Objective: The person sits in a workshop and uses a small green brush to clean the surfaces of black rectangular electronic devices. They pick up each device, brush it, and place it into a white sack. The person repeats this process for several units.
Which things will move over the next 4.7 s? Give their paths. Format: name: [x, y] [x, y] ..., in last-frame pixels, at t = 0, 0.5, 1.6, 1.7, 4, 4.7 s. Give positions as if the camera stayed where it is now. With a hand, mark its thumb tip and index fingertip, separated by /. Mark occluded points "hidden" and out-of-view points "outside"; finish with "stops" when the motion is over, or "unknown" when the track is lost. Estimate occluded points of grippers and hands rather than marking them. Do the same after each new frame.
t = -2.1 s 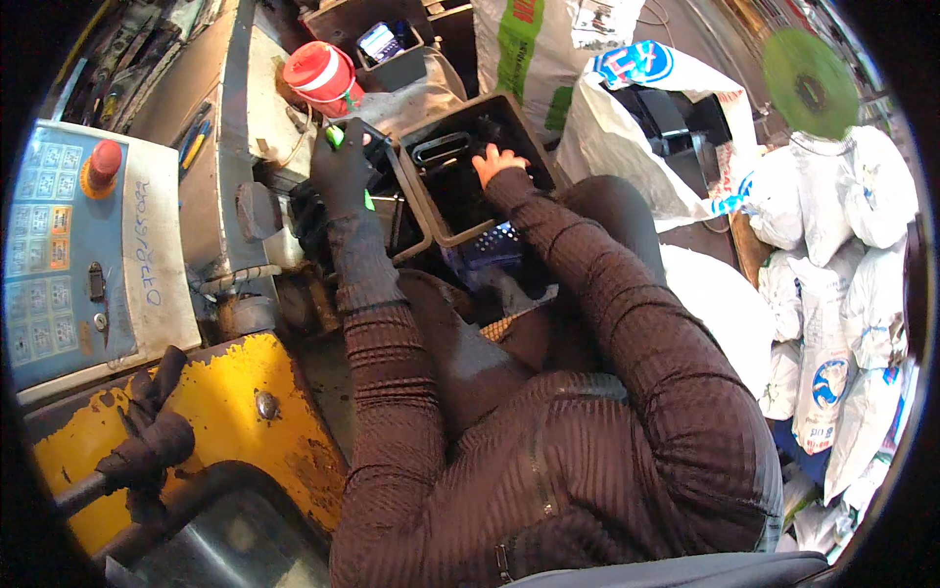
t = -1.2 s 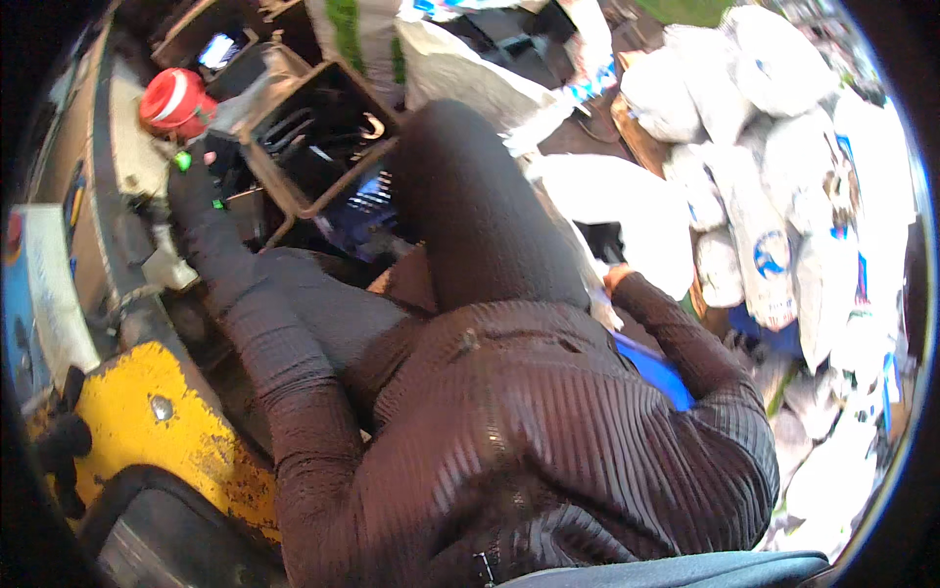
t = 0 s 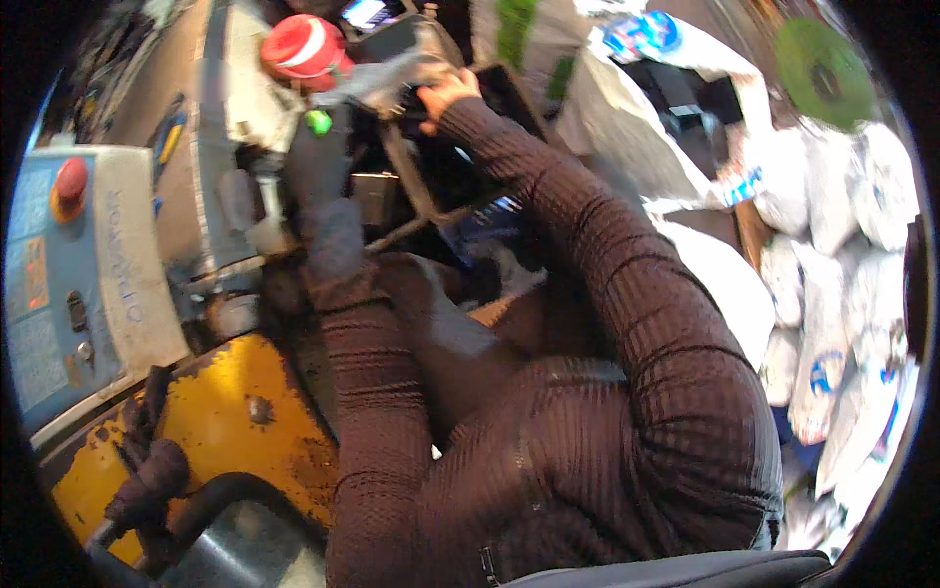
green utility knife: [319, 123] [307, 142] [345, 125] [344, 131] [329, 120] [332, 133]
black rectangular plastic casing: [420, 103] [722, 297] hidden hidden hidden hidden
black rectangular plastic casing: hidden hidden [466, 118] [466, 123] [456, 87] hidden
left hand: [337, 115]/[329, 118] [329, 118]/[320, 123] [370, 114]/[350, 120] [367, 117]/[347, 123] [355, 113]/[336, 119] [359, 124]/[338, 127]
right hand: [426, 130]/[430, 103] [737, 316]/[745, 293] [472, 108]/[470, 106] [470, 108]/[471, 106] [464, 117]/[483, 82] [640, 202]/[634, 162]

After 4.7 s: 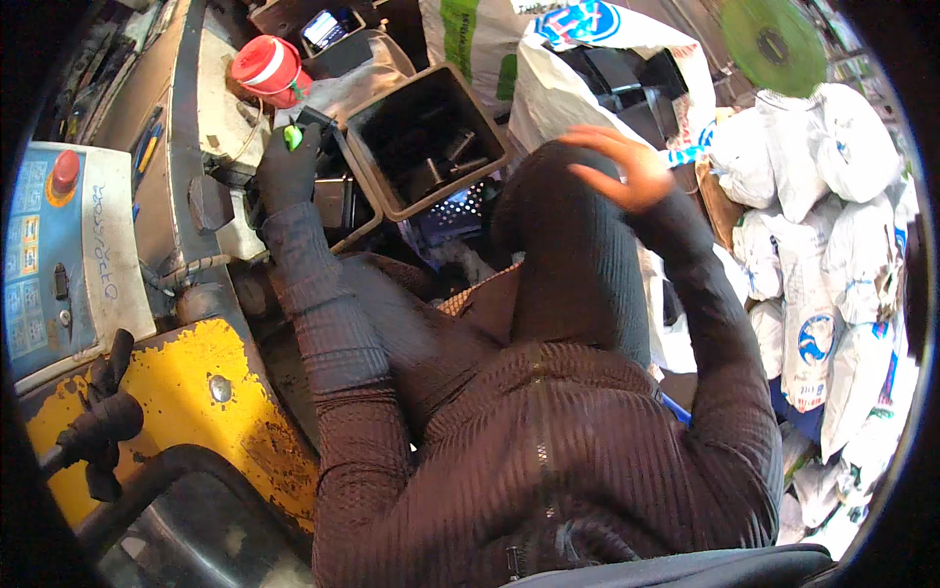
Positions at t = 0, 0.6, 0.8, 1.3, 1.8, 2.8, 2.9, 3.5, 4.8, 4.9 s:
green utility knife: [292, 138] [197, 344] [192, 365] [226, 457] [257, 295] [268, 202] [266, 199] [264, 206] [262, 217] [262, 215]
yellow sliding machine door: [176, 426] [155, 447] [157, 455] [221, 542] hidden hidden hidden hidden hidden hidden
black rectangular plastic casing: [421, 178] [423, 180] [424, 180] [398, 130] [713, 295] hidden hidden hidden hidden hidden
black rectangular plastic casing: hidden hidden hidden hidden hidden [432, 164] [432, 165] [404, 105] hidden hidden
left hand: [316, 128]/[298, 133] [103, 298]/[109, 259] [93, 335]/[94, 293] [98, 347]/[97, 305] [167, 229]/[180, 199] [248, 161]/[253, 150] [254, 156]/[254, 145] [226, 170]/[236, 155] [261, 189]/[253, 157] [260, 190]/[252, 155]
right hand: [583, 173]/[571, 135] [459, 174]/[449, 154] [452, 175]/[447, 152] [420, 130]/[428, 116] [726, 279]/[725, 268] [425, 154]/[447, 149] [426, 149]/[449, 148] [432, 89]/[435, 67] [421, 187]/[435, 169] [420, 181]/[438, 163]

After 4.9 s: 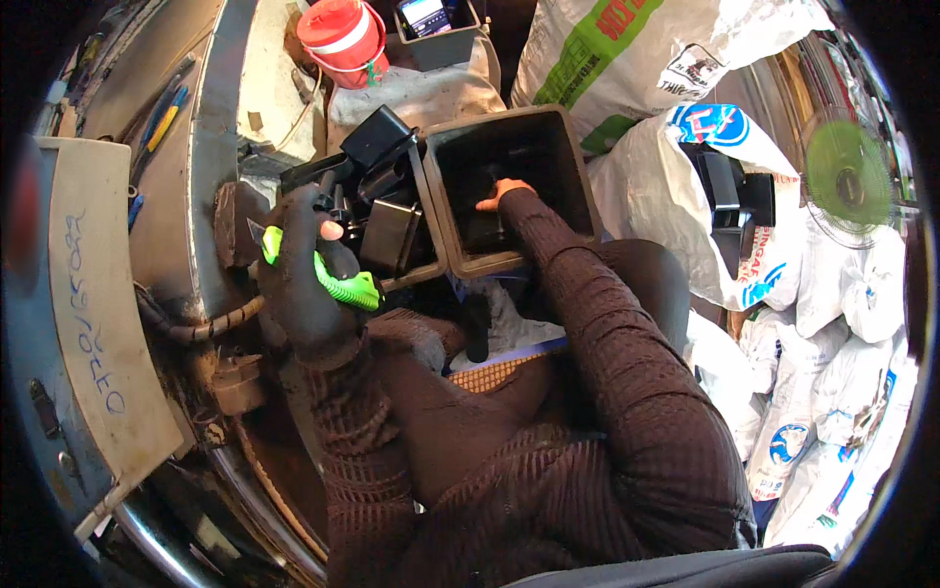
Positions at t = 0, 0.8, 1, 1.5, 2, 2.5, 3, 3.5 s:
green utility knife: [326, 276] [306, 276] [309, 275] [336, 289] [278, 254] [281, 261] [294, 244] [260, 297]
black rectangular plastic casing: [485, 185] [691, 257] [749, 400] hidden hidden hidden hidden hidden
black rectangular plastic casing: hidden hidden hidden hidden [490, 188] [495, 186] [489, 188] [538, 179]
left hand: [324, 236]/[322, 187] [287, 197]/[289, 185] [288, 195]/[288, 185] [305, 211]/[300, 203] [302, 212]/[289, 197] [310, 233]/[299, 212] [331, 212]/[323, 198] [277, 257]/[281, 247]
right hand: [478, 211]/[498, 193] [731, 248]/[718, 224] [764, 397]/[770, 388] [551, 183]/[537, 157] [514, 158]/[519, 144] [495, 177]/[509, 181] [487, 172]/[499, 175] [563, 180]/[574, 159]

